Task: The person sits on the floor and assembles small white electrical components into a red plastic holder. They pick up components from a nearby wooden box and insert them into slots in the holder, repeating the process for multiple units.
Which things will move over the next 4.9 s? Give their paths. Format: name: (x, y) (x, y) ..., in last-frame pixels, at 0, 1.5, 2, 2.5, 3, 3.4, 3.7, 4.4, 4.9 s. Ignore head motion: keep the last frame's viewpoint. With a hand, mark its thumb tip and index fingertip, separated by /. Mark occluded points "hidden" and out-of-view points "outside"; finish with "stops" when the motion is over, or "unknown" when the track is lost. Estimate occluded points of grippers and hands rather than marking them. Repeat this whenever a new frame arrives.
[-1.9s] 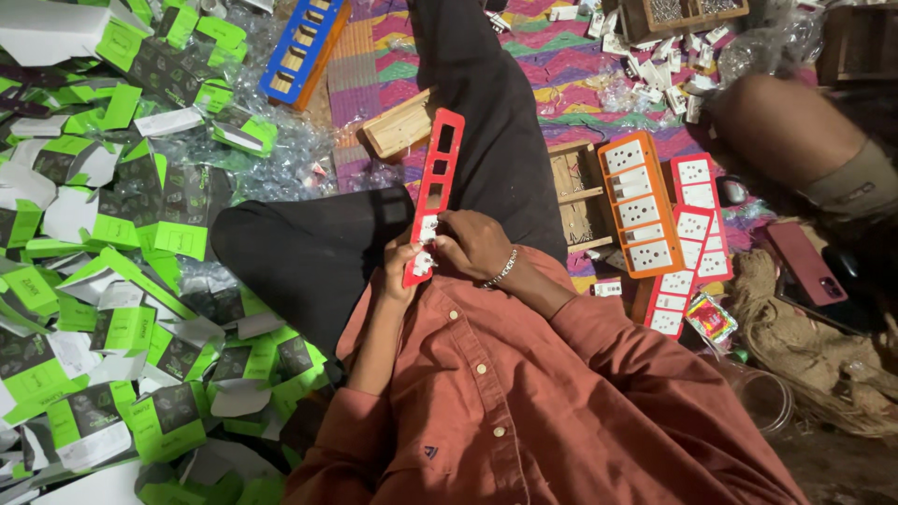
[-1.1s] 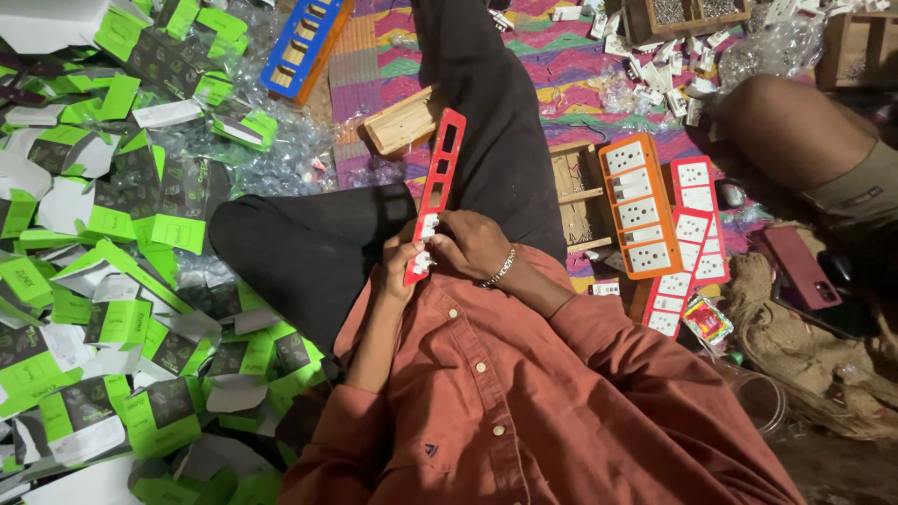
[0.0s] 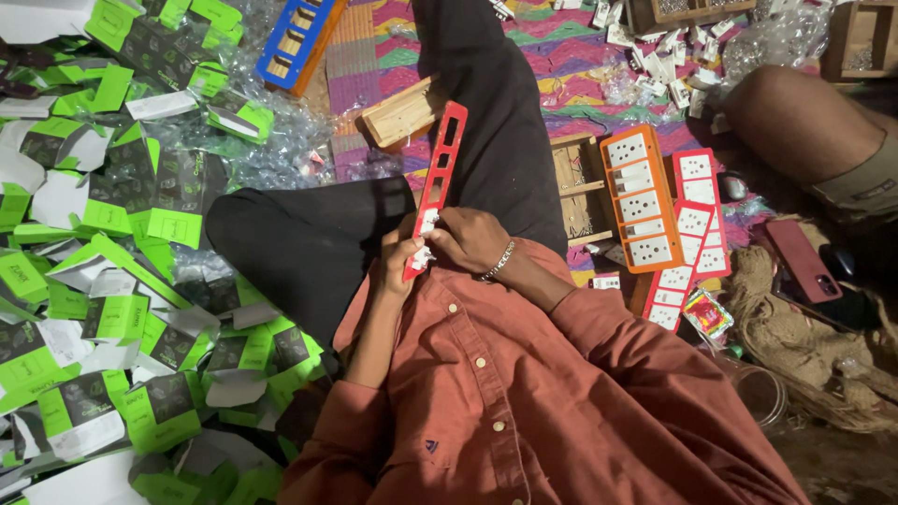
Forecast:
red plastic switchboard plate with white modules: (436, 191) (445, 180) (453, 181) (450, 180) (453, 178) (457, 181) (464, 182) (468, 188) (458, 189)
left hand: (414, 240)/(428, 228) (446, 246)/(425, 220) (450, 243)/(432, 219) (449, 245)/(429, 221) (452, 239)/(435, 214) (455, 241)/(438, 215) (459, 243)/(443, 219) (459, 252)/(447, 222) (444, 247)/(442, 221)
right hand: (432, 232)/(444, 226) (574, 217)/(573, 218) (592, 210)/(595, 201) (592, 208)/(587, 183) (607, 193)/(588, 204) (512, 201)/(513, 194) (487, 222)/(485, 217) (469, 240)/(468, 236) (453, 239)/(452, 226)

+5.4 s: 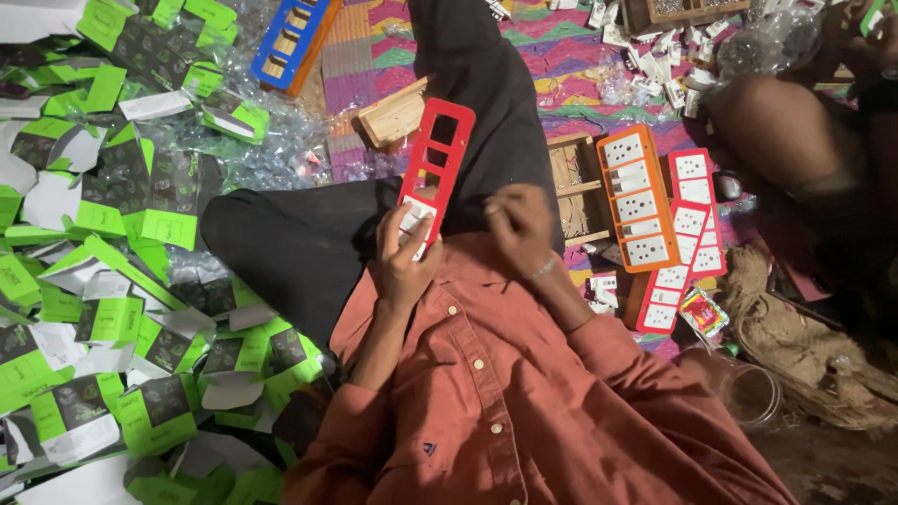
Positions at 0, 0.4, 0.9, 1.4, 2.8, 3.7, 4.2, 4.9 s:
red plastic switchboard plate with white modules: (431, 178) (401, 165) (410, 167) stops
left hand: (434, 237)/(429, 217) (413, 224)/(400, 204) (419, 224)/(406, 205) stops
right hand: (493, 208)/(493, 205) (565, 204)/(573, 207) (572, 223)/(567, 220) (573, 229)/(569, 218) (571, 212)/(571, 208) (566, 207)/(577, 211) (572, 208)/(574, 208) (570, 202)/(571, 205)

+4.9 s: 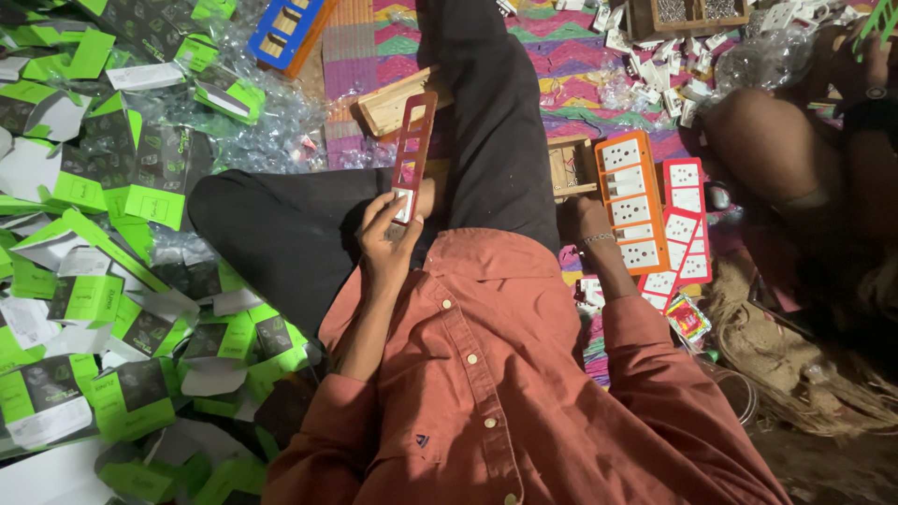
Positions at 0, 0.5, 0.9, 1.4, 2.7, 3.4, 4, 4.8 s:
right hand: (562, 205)/(563, 208) (561, 203)/(556, 199) (562, 193)/(562, 192) (562, 191)/(566, 196) (573, 204)/(585, 179) (541, 159)/(551, 136) (550, 162)/(560, 146) (564, 136)/(562, 145)

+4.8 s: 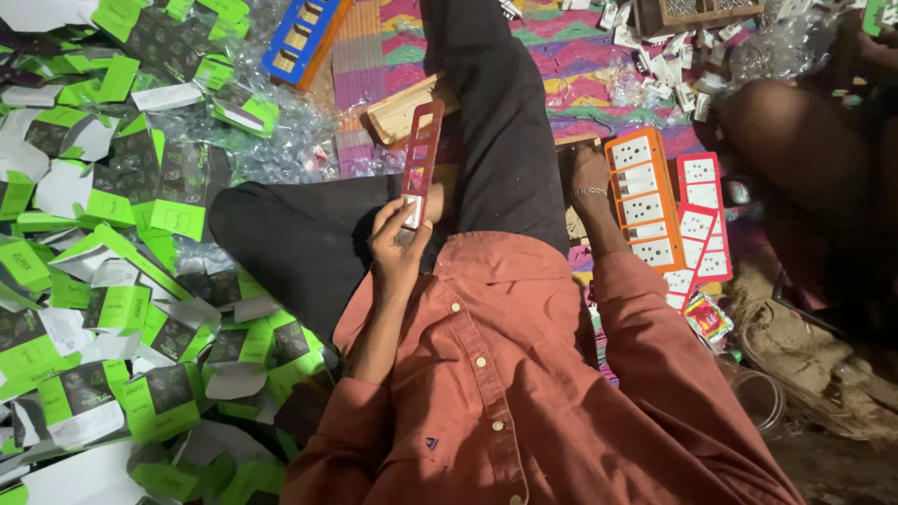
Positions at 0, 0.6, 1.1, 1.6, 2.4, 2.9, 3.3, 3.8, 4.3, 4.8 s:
red plastic switchboard plate with white modules: (420, 167) (421, 166) (421, 166) (421, 164) (413, 169) (414, 169) (428, 167) (442, 174) (439, 176) (435, 178)
left hand: (426, 224)/(413, 205) (428, 222)/(415, 204) (428, 223)/(415, 202) (426, 219)/(415, 201) (407, 198)/(405, 180) (409, 196)/(408, 180) (422, 200)/(420, 183) (431, 214)/(431, 195) (427, 217)/(429, 199) (420, 214)/(421, 195)
right hand: (576, 135)/(575, 144) (572, 141)/(569, 149) (582, 128)/(578, 148) (572, 135)/(570, 135) (545, 158)/(548, 154) (553, 158)/(557, 163) (558, 155)/(568, 157) (435, 196)/(437, 188) (438, 205)/(440, 199) (432, 200)/(436, 195)

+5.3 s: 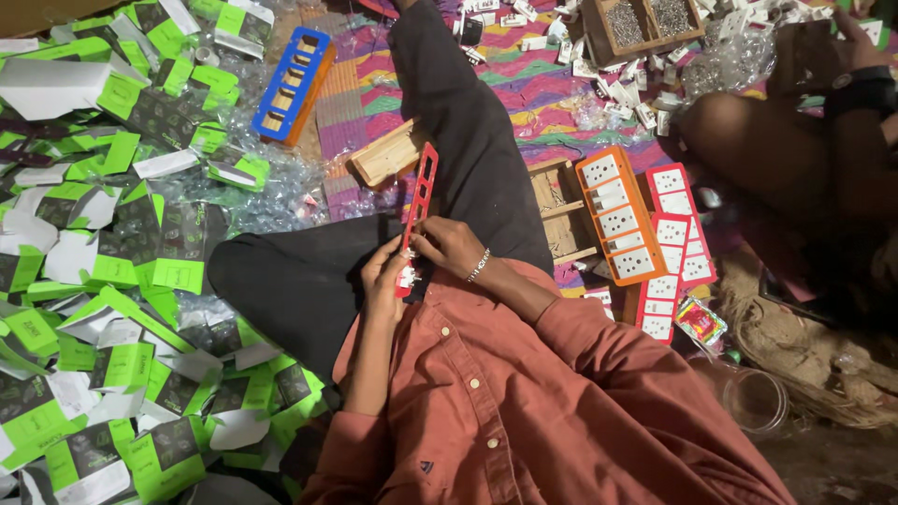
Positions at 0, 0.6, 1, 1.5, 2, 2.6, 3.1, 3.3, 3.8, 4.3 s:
red plastic switchboard plate with white modules: (417, 220) (418, 221) (419, 221) (422, 222) (424, 222) (421, 219) (418, 213) (421, 212) (415, 225) (347, 236)
left hand: (405, 254)/(405, 236) (406, 253)/(407, 236) (404, 253)/(406, 237) (407, 256)/(409, 240) (408, 257)/(409, 240) (406, 256)/(409, 238) (406, 250)/(409, 240) (408, 251)/(410, 239) (400, 265)/(397, 247) (380, 286)/(352, 239)
right hand: (414, 240)/(420, 236) (414, 235)/(418, 231) (414, 239)/(418, 230) (419, 231)/(423, 229) (423, 228)/(424, 224) (416, 238)/(420, 230) (412, 232)/(414, 225) (418, 225)/(418, 220) (407, 232)/(411, 228) (578, 328)/(575, 309)

